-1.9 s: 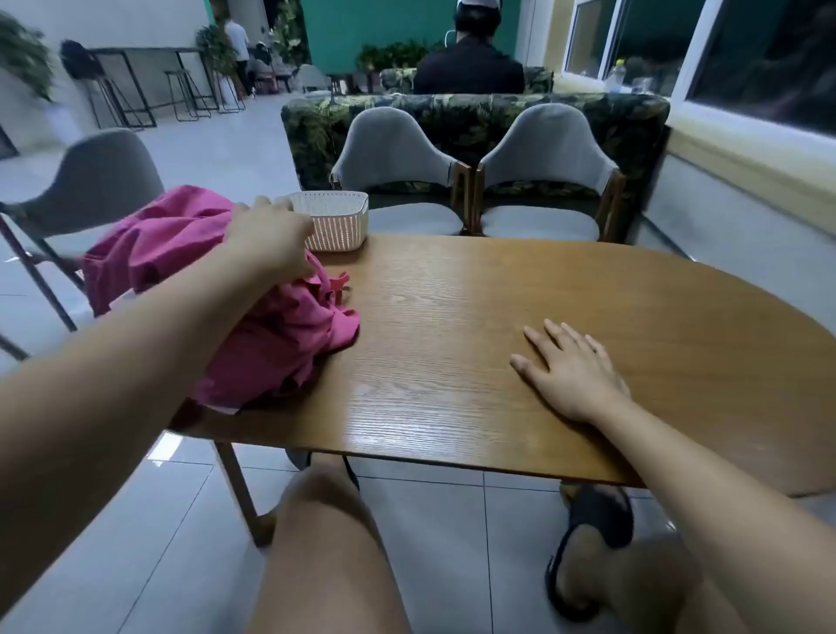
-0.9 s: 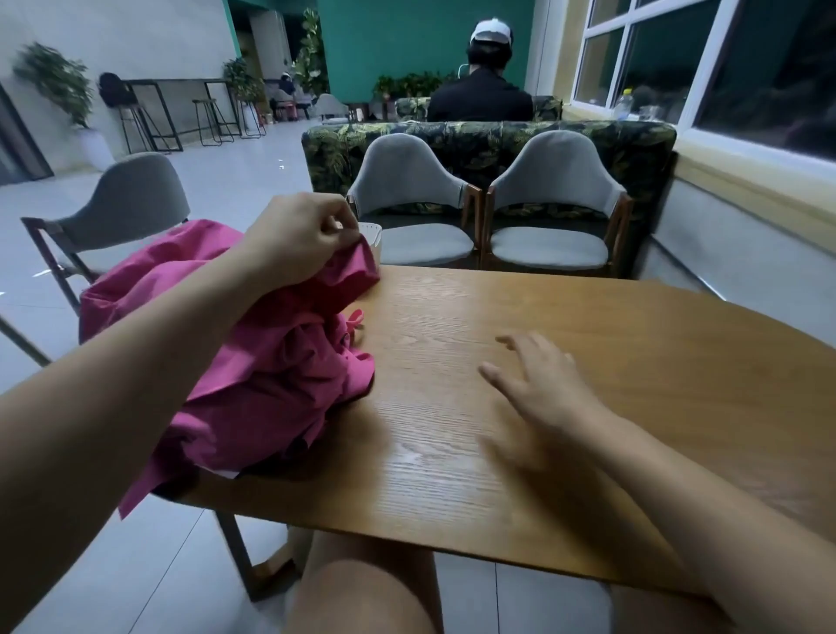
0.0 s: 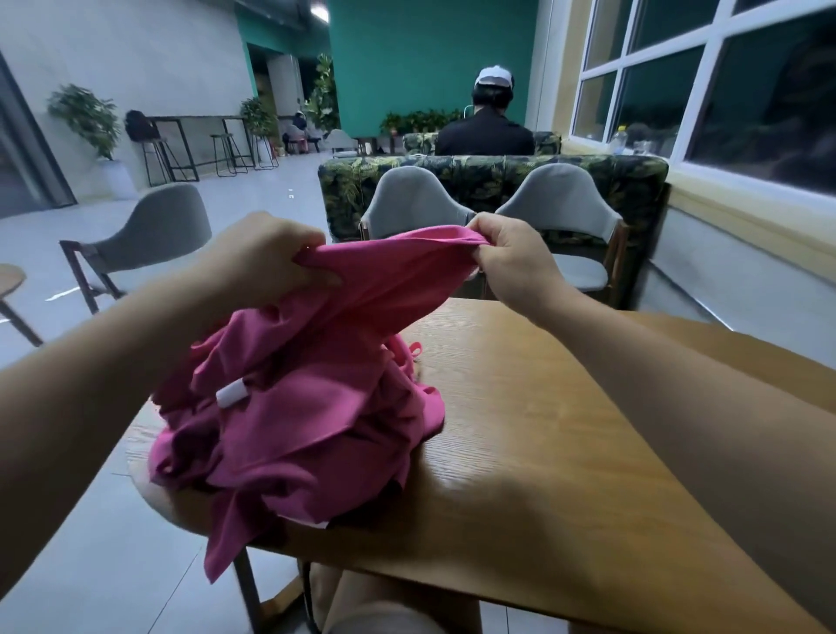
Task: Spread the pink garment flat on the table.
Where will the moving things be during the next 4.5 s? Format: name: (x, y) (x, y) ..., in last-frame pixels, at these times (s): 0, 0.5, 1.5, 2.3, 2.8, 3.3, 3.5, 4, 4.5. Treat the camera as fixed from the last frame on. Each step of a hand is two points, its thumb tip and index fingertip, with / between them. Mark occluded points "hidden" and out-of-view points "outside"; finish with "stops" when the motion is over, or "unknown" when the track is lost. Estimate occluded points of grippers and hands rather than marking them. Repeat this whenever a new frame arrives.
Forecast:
pink garment: (327, 327) (279, 320) (358, 191) (570, 357) (532, 415) (524, 408) (534, 407) (563, 376) (614, 349)
crumpled pink garment pile: (307, 457) (307, 457) (307, 457) (307, 457) (289, 416) (266, 421) (394, 599) stops
left hand: (340, 283)/(298, 271) (272, 209)/(282, 210) (358, 190)/(347, 103) (540, 313)/(523, 264) (409, 405)/(404, 384) (377, 404)/(375, 376) (459, 372)/(447, 333) (563, 214)/(566, 205) (531, 141)/(501, 154)
right hand: (476, 253)/(461, 259) (323, 359)/(334, 334) (397, 52)/(379, 52) (585, 225)/(581, 222) (548, 327)/(544, 332) (536, 348)/(538, 342) (555, 361)/(551, 336) (671, 205)/(656, 216) (811, 31)/(773, 39)

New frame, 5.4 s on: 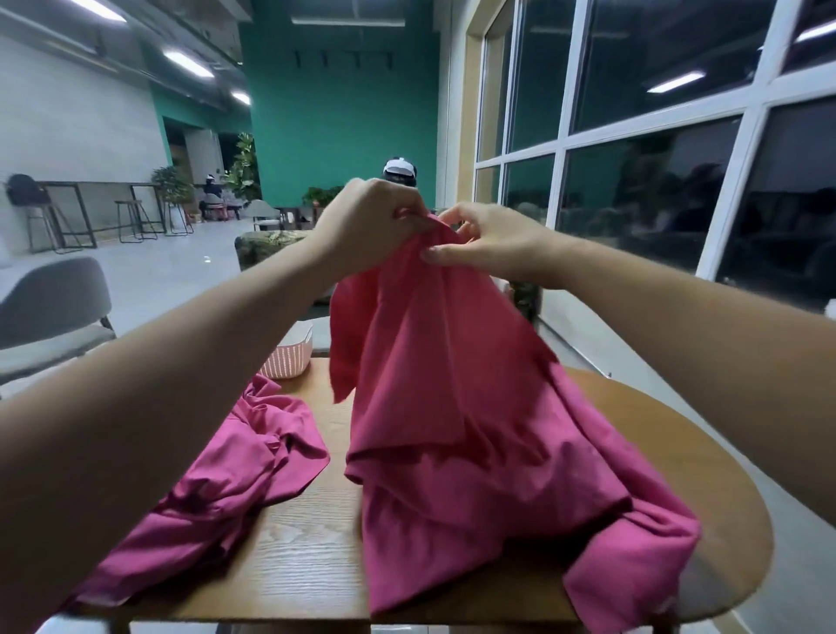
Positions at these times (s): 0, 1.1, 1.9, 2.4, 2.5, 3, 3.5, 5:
pink garment: (477, 431) (486, 417) (493, 425) (500, 422) (498, 425) (505, 423) (495, 390) (490, 440)
left hand: (435, 221)/(430, 217) (433, 220)/(412, 211) (451, 223)/(438, 235) (414, 252)/(405, 261) (430, 236)/(423, 242) (434, 294)/(444, 296) (377, 232)/(361, 250) (364, 320)/(358, 325)
right hand: (424, 257)/(434, 238) (418, 243)/(422, 236) (477, 202)/(472, 206) (495, 215)/(501, 212) (471, 233)/(476, 219) (481, 228)/(485, 241) (571, 203)/(583, 214) (532, 313)/(542, 319)

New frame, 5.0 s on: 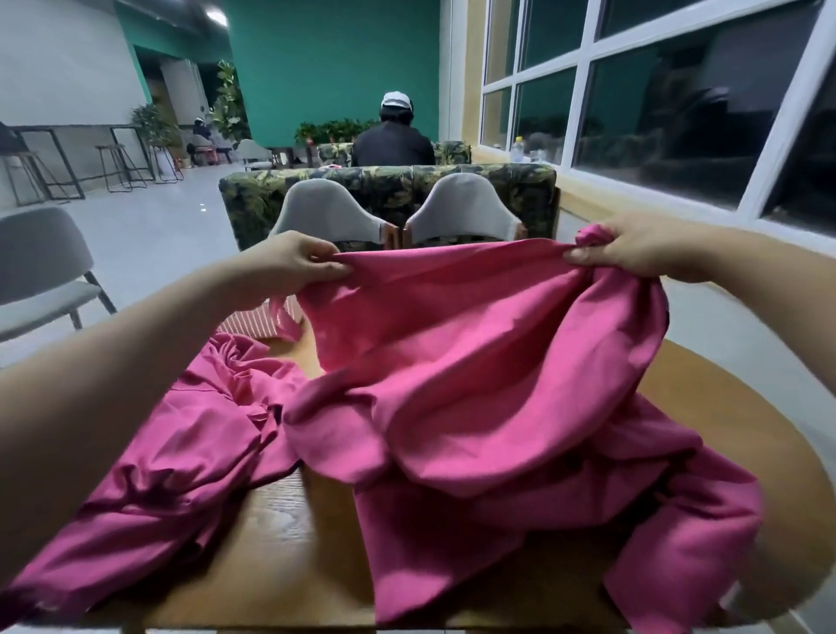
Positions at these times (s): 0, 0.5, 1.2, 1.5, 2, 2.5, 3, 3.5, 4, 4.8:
pink garment: (509, 412) (498, 383) (490, 435) (491, 434) (498, 419) (511, 411) (498, 398) (492, 396) (498, 395) (499, 362)
crumpled pink garment pile: (170, 464) (170, 464) (170, 464) (170, 464) (170, 464) (170, 464) (170, 464) (134, 442) (158, 436) (158, 436)
left hand: (353, 271)/(347, 278) (351, 221)/(349, 219) (388, 349)/(374, 339) (391, 355)/(385, 334) (398, 322)/(387, 319) (397, 310)/(398, 311) (377, 353)/(369, 346) (337, 359)/(333, 354) (430, 412)/(412, 407) (441, 414)/(425, 392)
right hand: (563, 257)/(575, 265) (539, 211)/(554, 214) (540, 356)/(550, 349) (551, 356)/(552, 344) (577, 334)/(574, 330) (573, 335)/(564, 334) (514, 392)/(508, 368) (514, 393)/(513, 366) (528, 418)/(542, 417) (525, 413)/(537, 398)

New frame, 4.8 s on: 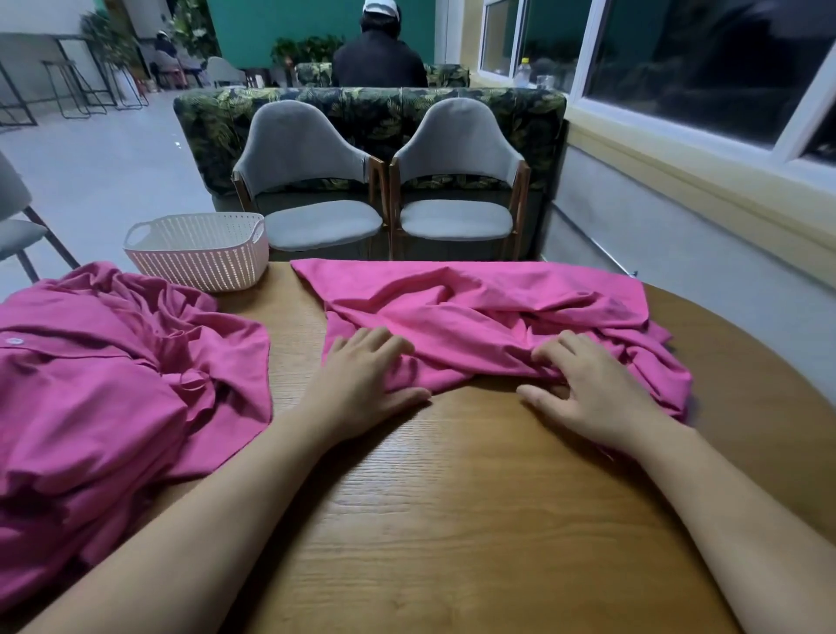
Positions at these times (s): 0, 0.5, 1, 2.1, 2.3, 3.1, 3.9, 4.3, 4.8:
pink garment: (496, 327) (500, 327) (506, 329) (508, 389) (506, 397) (474, 330) (462, 354) (447, 375) (441, 360)
left hand: (425, 388)/(407, 361) (349, 327)/(352, 322) (397, 379)/(406, 372) (474, 516)/(461, 509) (465, 529)/(442, 521) (417, 421)/(418, 415) (428, 454)/(417, 415) (303, 416)/(322, 391) (352, 441)/(364, 383)
right hand: (525, 387)/(539, 370) (628, 310)/(628, 313) (506, 402)/(503, 388) (499, 506)/(525, 525) (496, 502)/(504, 497) (447, 457)/(460, 423) (470, 421)/(462, 416) (473, 489)/(474, 472) (513, 479)/(486, 456)

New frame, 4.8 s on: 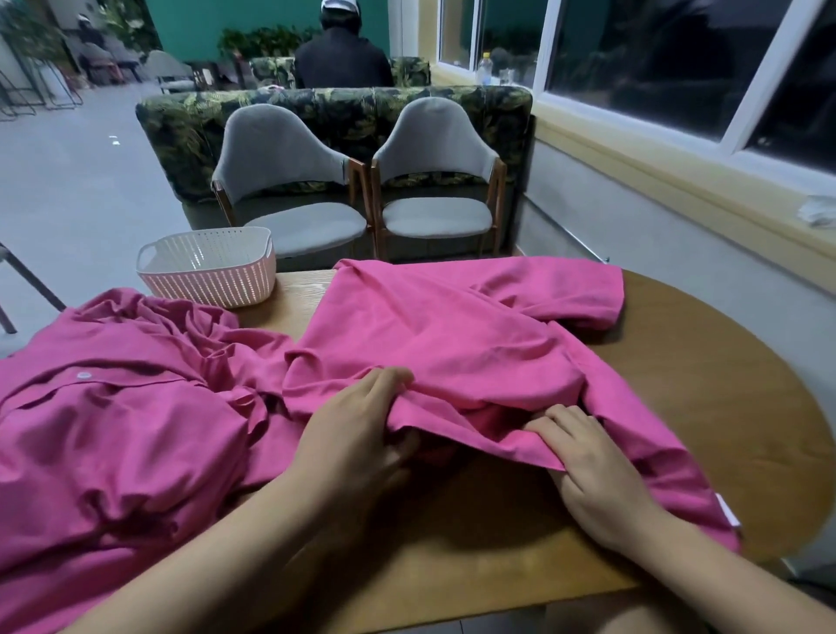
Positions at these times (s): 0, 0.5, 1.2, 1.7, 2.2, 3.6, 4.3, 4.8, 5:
pink garment: (477, 359) (464, 325) (507, 396) (513, 413) (524, 419) (556, 399) (532, 385) (523, 380) (519, 378)
left hand: (412, 439)/(413, 387) (400, 387)/(413, 358) (473, 564)/(493, 504) (498, 371)/(482, 350) (487, 349)/(469, 329) (466, 327)/(454, 319) (334, 319)/(299, 300) (335, 332)/(330, 330) (331, 310)/(326, 311)
right hand: (548, 457)/(521, 440) (543, 392)/(516, 372) (646, 518)/(594, 488) (615, 341)/(601, 341) (647, 338)/(648, 333) (600, 331)/(603, 304) (551, 355)/(552, 328) (539, 351)/(545, 326) (538, 350)/(543, 326)

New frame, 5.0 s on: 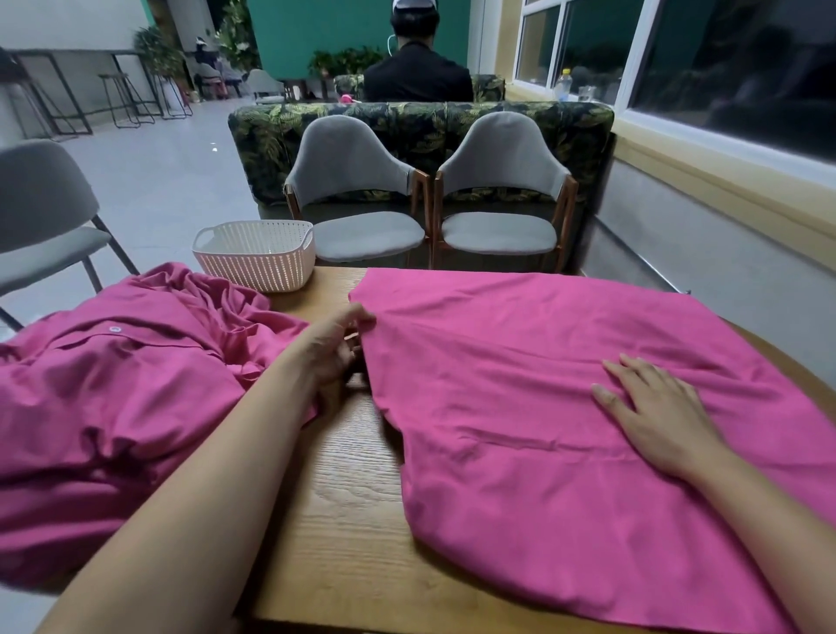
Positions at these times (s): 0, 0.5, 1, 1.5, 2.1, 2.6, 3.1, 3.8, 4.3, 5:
pink garment: (575, 418) (569, 417) (555, 421) (555, 383) (552, 378) (556, 424) (530, 407) (506, 389) stops
left hand: (376, 319)/(371, 319) (361, 321)/(349, 318) (343, 393)/(350, 363) (368, 351)/(370, 311) (362, 369)/(349, 329) (365, 401)/(332, 357) (384, 315)/(371, 324) (387, 275)/(381, 274) (371, 277)/(368, 272) (371, 263)/(359, 245)
right hand: (601, 388)/(608, 361) (598, 385)/(608, 361) (577, 384)/(585, 355) (524, 366)/(531, 338) (541, 375)/(545, 344) (558, 429)/(554, 391) (464, 347)/(486, 343) (463, 345)/(472, 342) stops

